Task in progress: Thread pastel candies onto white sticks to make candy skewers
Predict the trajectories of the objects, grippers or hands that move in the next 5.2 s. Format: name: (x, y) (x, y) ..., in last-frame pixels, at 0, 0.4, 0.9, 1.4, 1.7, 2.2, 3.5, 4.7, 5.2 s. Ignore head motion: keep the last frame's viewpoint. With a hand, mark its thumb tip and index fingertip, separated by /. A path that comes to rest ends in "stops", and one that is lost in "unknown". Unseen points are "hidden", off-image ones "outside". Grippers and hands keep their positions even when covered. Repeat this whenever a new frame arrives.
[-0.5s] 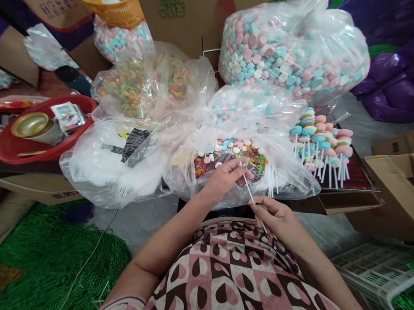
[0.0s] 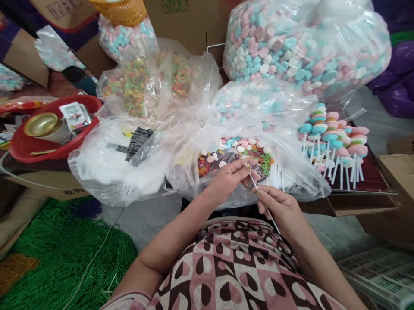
white stick: (263, 201) (260, 199) (269, 176) (305, 197) (282, 199) (234, 161) (275, 198) (267, 211) (266, 194)
white marshmallow: hidden hidden hidden hidden (222, 165) (222, 165) (244, 168) (250, 173) (260, 181)
left hand: (255, 167)/(260, 165) (254, 166)/(253, 168) (239, 155)/(238, 157) (225, 162)/(227, 158) (216, 158)/(215, 154) (219, 160)/(220, 161) (249, 166)/(244, 159) (253, 174)/(253, 167) (259, 179)/(266, 175)
right hand: (256, 191)/(252, 193) (254, 189)/(249, 192) (272, 182)/(267, 174) (308, 174)/(298, 176) (278, 180)/(269, 181) (233, 166)/(230, 169) (260, 188)/(251, 177) (252, 188)/(243, 194) (256, 187)/(258, 202)

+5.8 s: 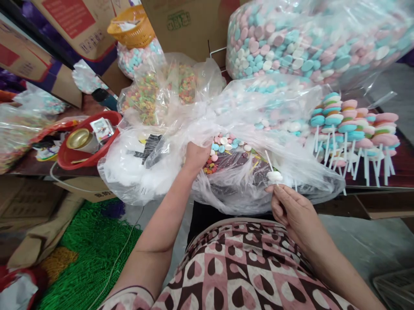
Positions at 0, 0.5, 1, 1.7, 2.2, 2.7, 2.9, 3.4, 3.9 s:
white stick: (273, 172) (269, 174) (294, 185) (302, 191) (301, 192) (301, 192) (302, 193) (283, 194) (284, 195)
white marshmallow: (275, 177) (271, 178) (292, 178) (301, 183) (300, 184) (301, 185) (301, 185) (281, 188) (282, 188)
left hand: (217, 139)/(217, 134) (236, 154)/(237, 150) (254, 159)/(256, 160) (281, 164)/(276, 162) (272, 169)/(270, 169) (272, 174)/(270, 172) (261, 168)/(265, 167) (268, 158)/(268, 156) (269, 159)/(271, 157)
right hand: (273, 185)/(269, 191) (269, 187)/(265, 194) (290, 186)/(282, 190) (296, 192)/(288, 195) (296, 193)/(287, 195) (296, 194)/(288, 196) (297, 193)/(288, 196) (280, 196)/(272, 202) (281, 196)/(273, 201)

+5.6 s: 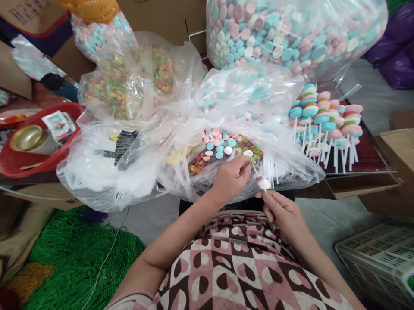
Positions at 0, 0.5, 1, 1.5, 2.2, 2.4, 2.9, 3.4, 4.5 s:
white stick: (266, 190) (277, 189) (282, 188) (280, 188) (273, 187) (266, 188) (264, 188) (261, 184) (282, 186)
white marshmallow: (264, 184) (275, 182) (280, 181) (278, 181) (272, 180) (263, 181) (261, 181) (259, 177) (280, 179)
purple gummy ring: (261, 179) (273, 177) (277, 175) (275, 175) (269, 174) (259, 175) (256, 175) (255, 172) (278, 175)
green gummy ring: (252, 163) (272, 174) (276, 172) (274, 172) (268, 171) (257, 172) (254, 173) (253, 169) (277, 172)
white marshmallow: (248, 154) (248, 154) (248, 154) (248, 154) (248, 154) (243, 151) (243, 156) (246, 156) (275, 165)
left hand: (251, 166)/(254, 163) (239, 154)/(242, 152) (229, 151)/(230, 151) (242, 154)/(240, 155) (248, 155)/(249, 151) (247, 150)/(245, 145) (246, 158)/(245, 153) (248, 160)/(250, 154) (239, 150)/(240, 151)
right hand: (262, 192)/(256, 197) (269, 188)/(265, 193) (273, 187)/(269, 192) (272, 188)/(268, 193) (268, 188)/(260, 189) (262, 189)/(253, 191) (259, 190)/(252, 192) (258, 187)/(250, 190) (275, 185)/(268, 186)

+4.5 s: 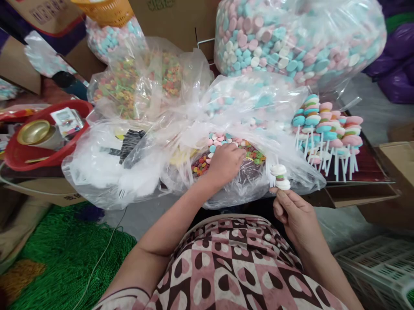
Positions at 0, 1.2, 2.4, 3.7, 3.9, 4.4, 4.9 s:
white stick: (285, 191) (282, 192) (270, 192) (278, 192) (277, 193) (266, 193) (263, 191)
white marshmallow: (283, 184) (280, 185) (269, 186) (276, 186) (275, 186) (264, 186) (262, 185)
purple gummy ring: (281, 180) (278, 181) (267, 181) (275, 181) (273, 181) (261, 181) hidden
green gummy ring: (280, 177) (277, 178) (266, 179) (274, 178) (272, 179) (260, 179) (259, 179)
white marshmallow: (279, 171) (276, 171) (266, 174) (273, 171) (271, 172) (257, 174) (259, 174)
orange gummy ring: hidden hidden (264, 168) (271, 166) (268, 167) (255, 167) (259, 168)
left hand: (243, 154)/(243, 155) (251, 156)/(248, 158) (258, 167)/(263, 166) (239, 159)/(237, 160) (239, 156)/(237, 156) (253, 162)/(253, 161) (252, 169)/(262, 164)
right hand: (278, 189)/(271, 191) (274, 190)/(268, 193) (263, 190)/(258, 193) (270, 191)/(264, 191) (268, 192)/(263, 194) (259, 192)/(253, 195) (257, 190)/(256, 196)

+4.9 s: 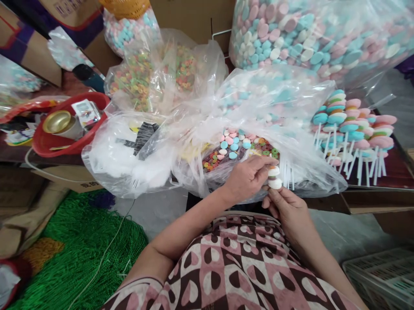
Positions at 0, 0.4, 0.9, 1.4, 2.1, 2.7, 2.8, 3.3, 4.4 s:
white stick: (276, 189) (286, 192) (286, 190) (284, 190) (276, 190) (271, 191) (272, 192) (280, 190) (279, 182)
white marshmallow: (275, 183) (281, 184) (280, 185) (277, 184) (269, 185) (265, 185) (267, 186) (272, 185) (261, 176)
green gummy ring: (273, 177) (278, 178) (277, 179) (275, 178) (265, 178) (262, 180) (263, 180) (267, 179) (260, 170)
white marshmallow: (274, 171) (276, 171) (275, 172) (273, 171) (262, 172) (258, 173) (259, 174) (263, 174) (259, 164)
orange gummy ring: (273, 166) (274, 166) (272, 166) (271, 166) (259, 167) (255, 168) (256, 169) (258, 169) hidden
dark red gummy ring: (272, 164) (273, 163) (272, 163) (270, 163) (258, 164) (254, 165) (255, 166) hidden hidden
white marshmallow: hidden hidden (235, 156) (232, 156) (245, 157) (249, 157) (250, 159) (254, 162) (252, 155)
left hand: (267, 166)/(277, 162) (225, 150)/(223, 151) (231, 147)/(233, 151) (232, 155)/(234, 151) (249, 159)/(249, 153) (255, 159)/(252, 153) (256, 163)/(253, 156) (255, 164)/(257, 156) (252, 159)/(254, 149)
right hand: (270, 188)/(268, 194) (274, 189)/(269, 193) (275, 190)/(268, 191) (273, 190)/(267, 192) (265, 191)/(266, 205) (263, 191)/(256, 195) (265, 191)/(258, 196) (271, 191)/(264, 195) (268, 184)/(256, 188)

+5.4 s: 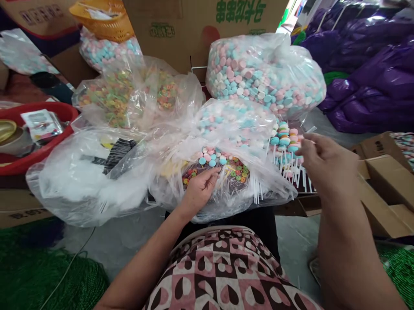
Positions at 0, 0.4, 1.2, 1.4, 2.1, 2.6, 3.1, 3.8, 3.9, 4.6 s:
white stick: (258, 162) (267, 146) stops
white marshmallow: (262, 151) (271, 135) stops
white marshmallow: (262, 144) (273, 129) stops
white stick: hidden hidden hidden (260, 178) (244, 176) (228, 161) (238, 164) (234, 190) (235, 191) (239, 198)
blue marshmallow: hidden hidden hidden (212, 166) (213, 167) (220, 170) (226, 176) (219, 171) (220, 171) (221, 175)
left hand: (218, 176)/(222, 170) (220, 168)/(225, 164) (209, 166)/(210, 164) (209, 163)/(212, 163) (212, 169)/(213, 167) (221, 171)/(218, 170) (224, 172)/(228, 176) (223, 172)/(222, 170) (224, 173)/(223, 169) (225, 178)/(223, 171)
right hand: (299, 146)/(294, 142) (249, 179)/(253, 175) (257, 177)/(256, 173) (263, 183)/(259, 178) (240, 188)/(238, 188) (224, 169)/(223, 172) (230, 175)/(231, 176) (233, 193)/(229, 196) (234, 193)/(229, 197) (239, 201)/(232, 203)

